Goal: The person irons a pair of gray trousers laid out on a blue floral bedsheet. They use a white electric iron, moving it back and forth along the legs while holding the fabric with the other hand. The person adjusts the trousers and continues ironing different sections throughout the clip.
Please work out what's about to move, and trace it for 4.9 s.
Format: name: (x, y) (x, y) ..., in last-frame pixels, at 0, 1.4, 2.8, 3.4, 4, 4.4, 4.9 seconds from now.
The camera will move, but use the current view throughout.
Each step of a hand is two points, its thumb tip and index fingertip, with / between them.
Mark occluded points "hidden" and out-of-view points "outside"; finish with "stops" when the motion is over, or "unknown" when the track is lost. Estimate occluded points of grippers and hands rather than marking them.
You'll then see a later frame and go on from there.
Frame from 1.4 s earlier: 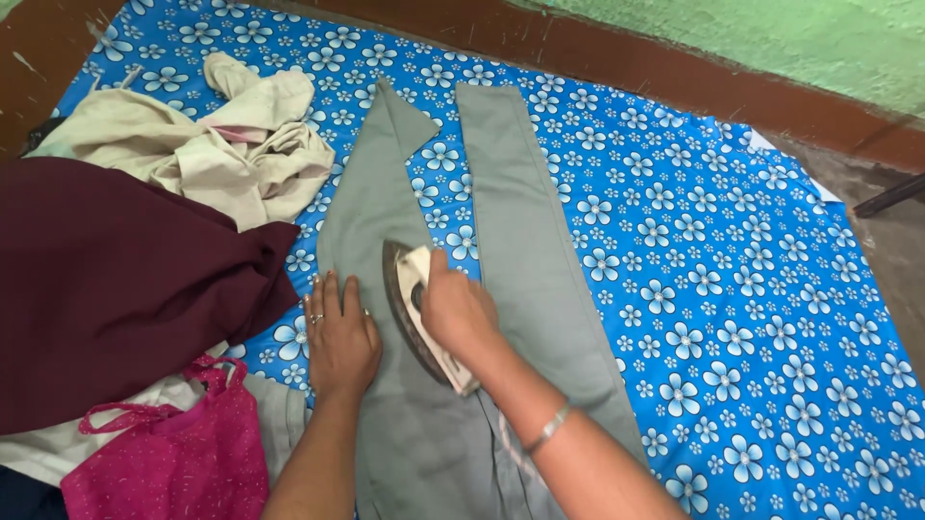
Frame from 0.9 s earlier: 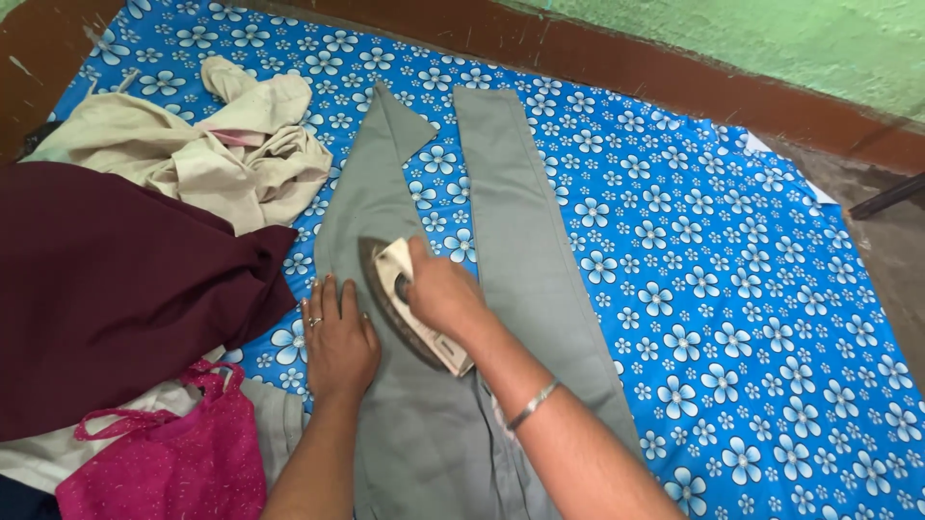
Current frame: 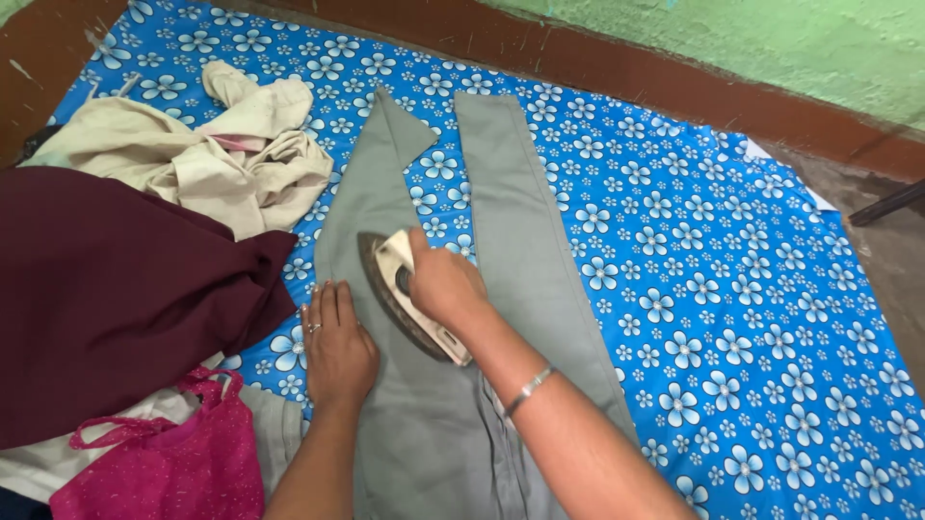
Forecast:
white electric iron: (409, 299) (416, 315) (379, 317) (376, 332) (357, 316) (376, 314) (388, 314)
gray trousers: (449, 413) (450, 424) (424, 414) stops
left hand: (353, 322)/(338, 279) (360, 315)/(334, 279) (332, 326)/(324, 277) (330, 322)/(313, 272) (311, 322)/(300, 267) (327, 319)/(320, 274) (336, 322)/(325, 275)
right hand: (423, 272)/(420, 238) (439, 295)/(435, 261) (401, 297)/(397, 265) (390, 315)/(391, 282) (383, 292)/(375, 262) (402, 295)/(398, 263) (414, 292)/(410, 268)

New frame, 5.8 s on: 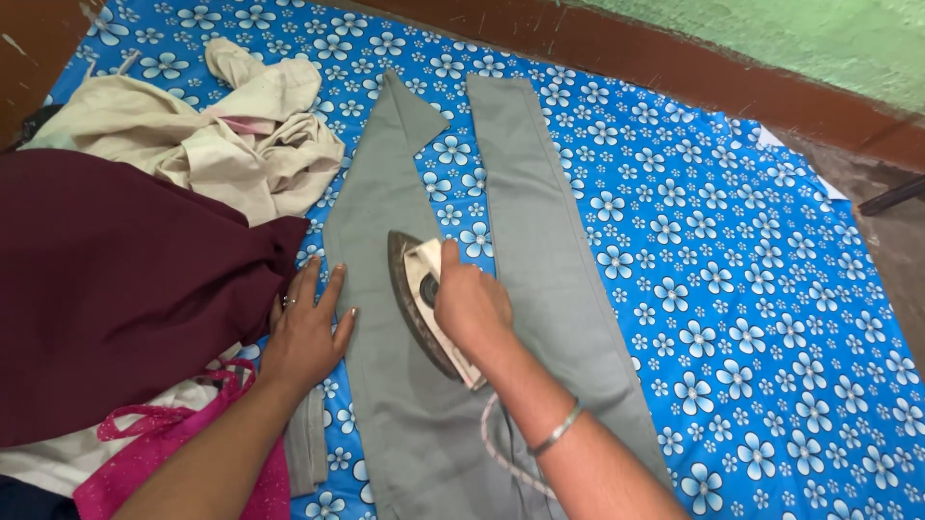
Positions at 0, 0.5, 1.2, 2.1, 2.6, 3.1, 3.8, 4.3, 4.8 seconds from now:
white electric iron: (429, 309) (447, 259) (424, 298) (400, 319) (396, 271) (396, 336) (440, 266) (420, 327) (414, 275)
right hand: (457, 287)/(455, 251) (467, 233)/(476, 196) (451, 278)/(447, 238) (426, 300)/(420, 271) (422, 250)/(418, 218) (427, 321)/(417, 295) (460, 242)/(465, 207) (450, 311)/(443, 286) (441, 251)/(437, 218)

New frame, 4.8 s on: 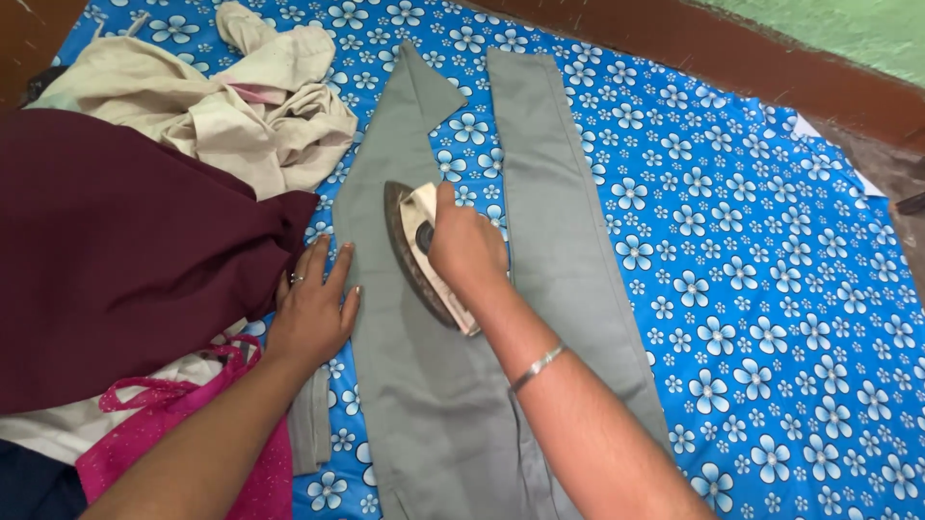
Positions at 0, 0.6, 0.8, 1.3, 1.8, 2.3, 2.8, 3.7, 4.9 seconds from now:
white electric iron: (425, 257) (426, 298) (422, 317) (421, 274) (422, 272) (420, 271) (420, 270) (419, 271) (421, 245)
gray trousers: (467, 386) (467, 386) (467, 386) (467, 386) (467, 386) (471, 368) (472, 353) (466, 367) (466, 367)
left hand: (357, 292)/(345, 245) (357, 293)/(347, 245) (357, 293)/(347, 245) (356, 293)/(346, 245) (379, 197)/(347, 152) (373, 141)/(378, 149) (401, 84)/(391, 50) (369, 208)/(364, 171) (374, 267)/(350, 228)
right hand: (454, 234)/(451, 199) (444, 282)/(449, 251) (436, 304)/(446, 271) (445, 253)/(445, 223) (444, 249)/(442, 217) (426, 256)/(442, 223) (426, 255)/(443, 223) (433, 249)/(443, 227) (444, 220)/(435, 187)

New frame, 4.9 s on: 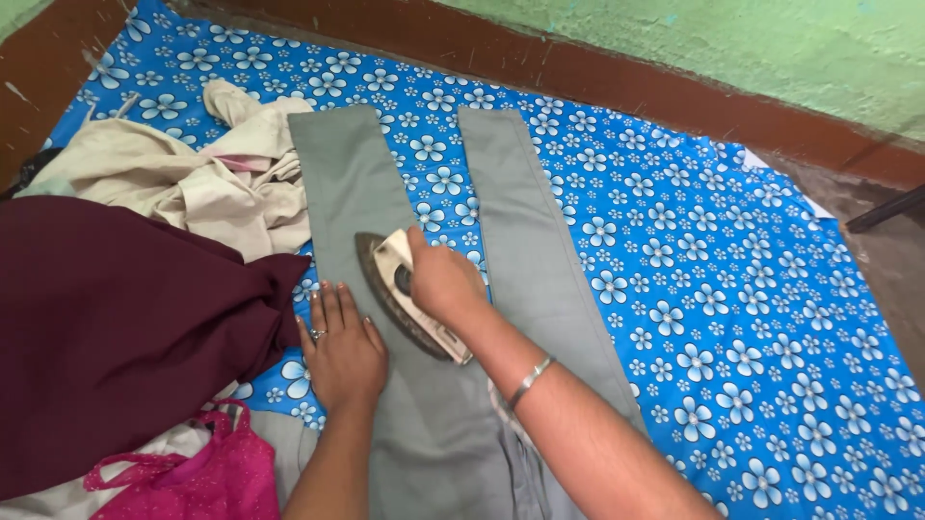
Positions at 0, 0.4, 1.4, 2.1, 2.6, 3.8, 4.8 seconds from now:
white electric iron: (408, 296) (399, 297) (394, 293) (389, 281) (381, 269) (408, 283) (399, 307)
right hand: (428, 270)/(418, 239) (423, 271)/(414, 245) (416, 269)/(404, 238) (396, 264)/(392, 229) (402, 241)/(394, 208) (428, 256)/(425, 209) (422, 278)/(415, 244)

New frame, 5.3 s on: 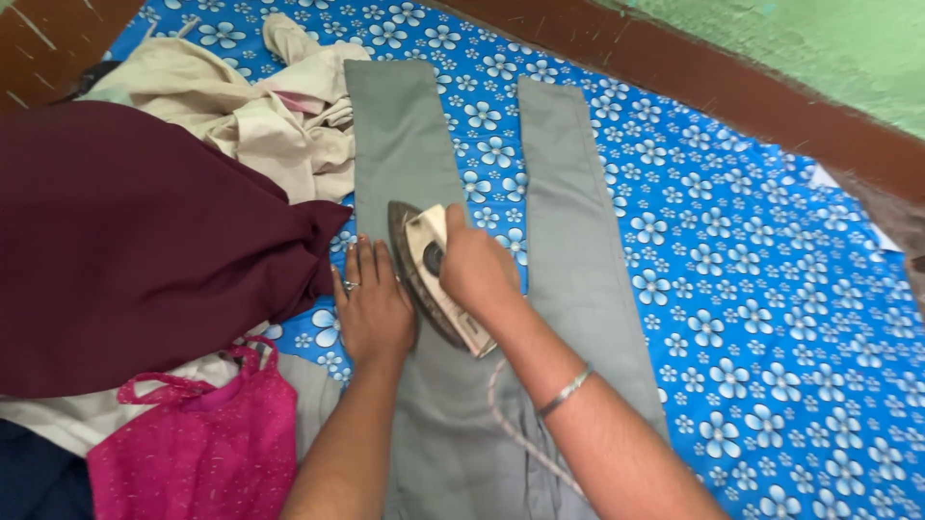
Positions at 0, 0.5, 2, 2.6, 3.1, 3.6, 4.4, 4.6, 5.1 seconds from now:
white electric iron: (435, 279) (432, 278) (443, 251) (541, 283) (583, 284) (581, 260) (578, 255) (578, 253) (576, 299)
gray trousers: (478, 386) (478, 386) (478, 386) (478, 386) (478, 386) (478, 386) (478, 386) (542, 390) (481, 358)
left hand: (394, 279)/(376, 240) (390, 286)/(373, 241) (388, 291)/(367, 236) (386, 287)/(368, 236) (385, 284)/(376, 238) (545, 328)/(536, 279) (546, 323)/(519, 291) (541, 311)/(525, 293) (534, 406)/(535, 388)
right hand: (462, 258)/(460, 223) (460, 253)/(454, 216) (466, 225)/(467, 184) (540, 263)/(560, 223) (600, 269)/(618, 236) (603, 245)/(619, 208) (597, 239)/(615, 205) (597, 235)/(612, 209) (586, 283)/(602, 237)

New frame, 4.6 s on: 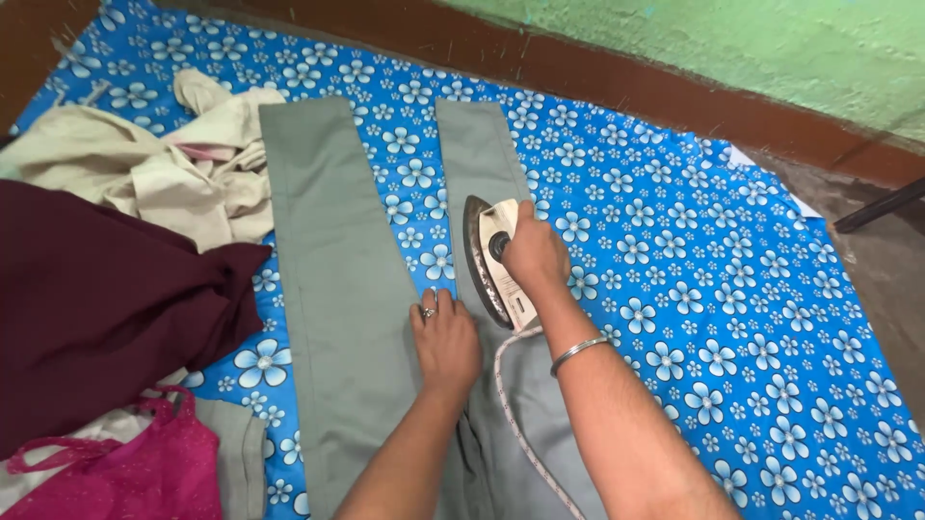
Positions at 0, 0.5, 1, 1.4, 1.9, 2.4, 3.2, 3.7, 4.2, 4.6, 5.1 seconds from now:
white electric iron: (500, 264) (500, 308) (489, 287) (481, 261) (464, 279) (461, 251) (459, 249) (457, 275) (451, 257) (448, 266) (446, 262)
gray trousers: (481, 403) (421, 379) (462, 389) stops
left hand: (473, 325)/(456, 309) (478, 421)/(481, 402) (466, 357)/(451, 303) (460, 354)/(445, 303) (452, 348)/(437, 306) stops
right hand: (515, 244)/(526, 218) (507, 291)/(518, 246) (503, 268)/(510, 230) (485, 247)/(495, 201) (478, 263)/(478, 227) (473, 234)/(479, 188) (472, 230)/(475, 188) (461, 263)/(466, 224) (461, 237)/(473, 192) (459, 250)/(462, 203) (463, 241)/(461, 205)

